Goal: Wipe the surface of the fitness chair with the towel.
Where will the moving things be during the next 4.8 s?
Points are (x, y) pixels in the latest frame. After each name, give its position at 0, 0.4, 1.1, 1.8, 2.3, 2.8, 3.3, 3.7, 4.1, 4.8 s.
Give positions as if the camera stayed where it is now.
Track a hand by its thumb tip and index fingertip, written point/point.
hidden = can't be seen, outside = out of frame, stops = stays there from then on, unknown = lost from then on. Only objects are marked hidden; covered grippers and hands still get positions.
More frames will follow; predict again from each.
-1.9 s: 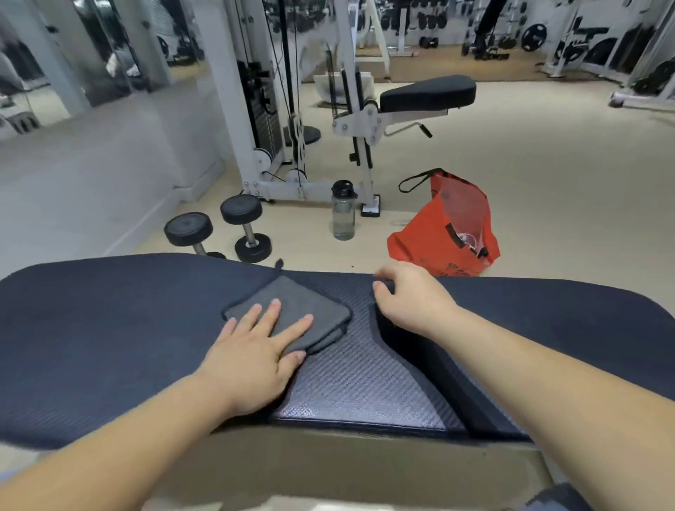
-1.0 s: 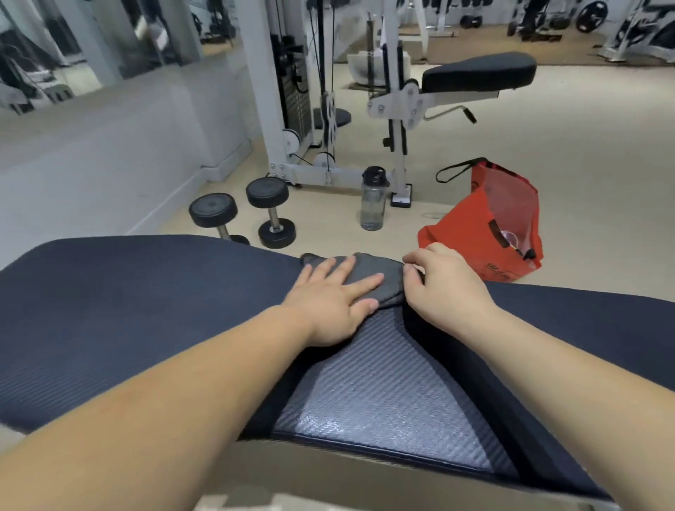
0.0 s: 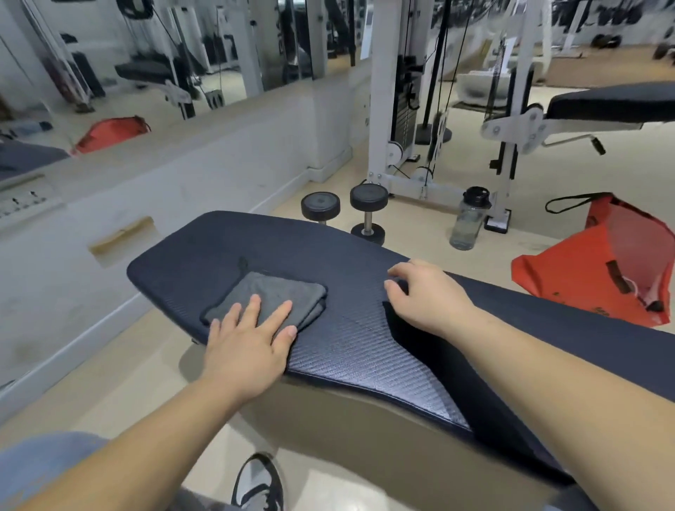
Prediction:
gray towel with green lining: (269, 300) (398, 298) (272, 252) (264, 295) (326, 238) (204, 227) (178, 263) (243, 264) (279, 251) (195, 298)
left hand: (292, 325)/(289, 299) (415, 333)/(425, 306) (287, 269)/(286, 252) (285, 330)/(294, 298) (340, 266)/(350, 251) (216, 241)/(221, 229) (181, 280)/(196, 261) (252, 290)/(266, 269) (296, 275)/(304, 255) (210, 327)/(219, 302)
right hand: (389, 280)/(389, 275) (440, 268)/(436, 268) (363, 277)/(363, 278) (348, 263)/(350, 260) (346, 251)/(349, 246) (246, 239)/(256, 238) (231, 265)/(231, 270) (295, 257)/(292, 256) (321, 261)/(320, 258) (281, 291)/(279, 303)

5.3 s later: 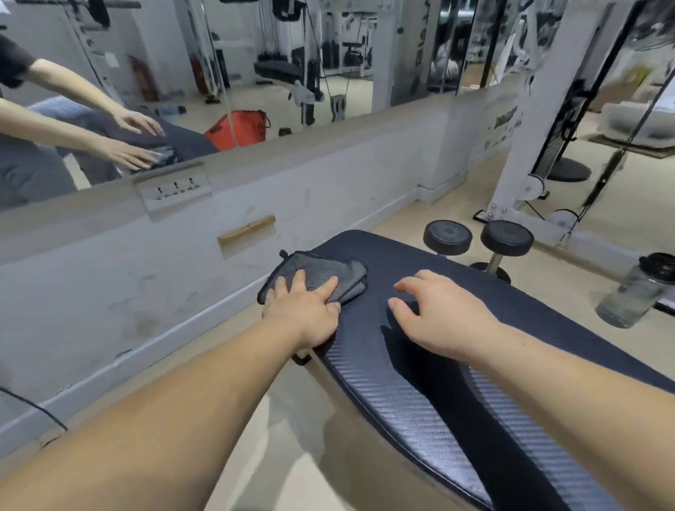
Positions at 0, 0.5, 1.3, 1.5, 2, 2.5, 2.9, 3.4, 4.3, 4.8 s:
gray towel with green lining: (314, 277) (340, 234) (475, 262) (500, 271) outside outside outside hidden hidden outside
left hand: (338, 299)/(335, 275) (343, 248)/(339, 232) (479, 263)/(477, 262) (504, 274)/(494, 279) outside outside outside unknown
right hand: (391, 296)/(394, 287) (422, 252)/(435, 267) (592, 312)/(605, 340) (619, 339)/(607, 348) outside outside unknown

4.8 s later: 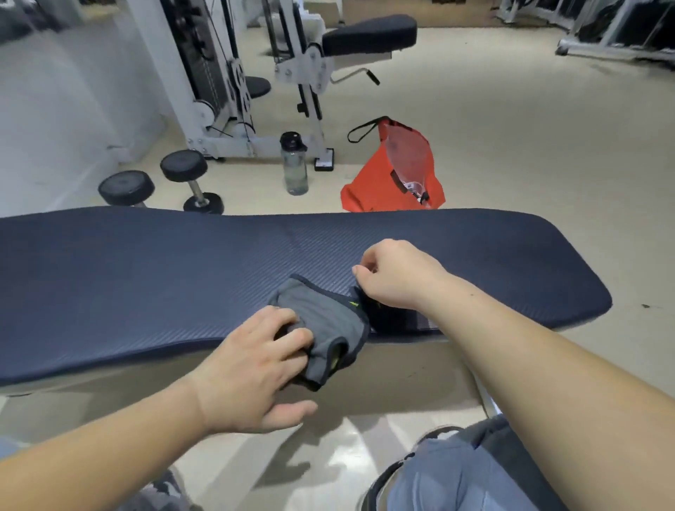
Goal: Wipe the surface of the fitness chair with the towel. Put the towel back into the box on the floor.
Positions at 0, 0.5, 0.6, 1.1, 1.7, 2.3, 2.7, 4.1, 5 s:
gray towel with green lining: (322, 327) (254, 332) (176, 334) outside outside outside (65, 237) (174, 226) (238, 156)
left hand: (311, 393)/(281, 373) (226, 339)/(238, 337) (158, 347)/(169, 340) outside outside outside (48, 238)/(65, 221) (148, 202)/(168, 209) (206, 119)/(222, 116)
right hand: (355, 266)/(366, 283) (206, 265)/(221, 274) (176, 276)/(194, 286) (30, 314)/(37, 315) outside (11, 228)/(18, 235) (101, 222)/(100, 233) (176, 175)/(163, 211) (272, 160)/(279, 171)

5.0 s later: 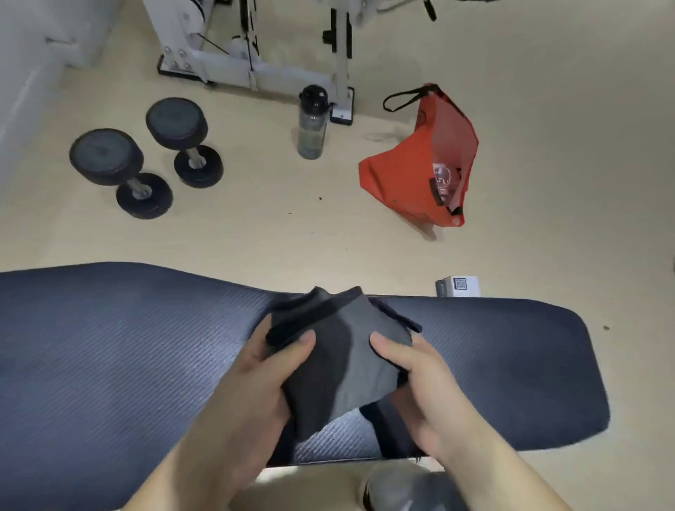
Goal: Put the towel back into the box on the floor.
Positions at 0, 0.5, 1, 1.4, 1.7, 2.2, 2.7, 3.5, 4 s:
gray towel with green lining: (340, 356) hidden hidden hidden hidden outside outside outside outside

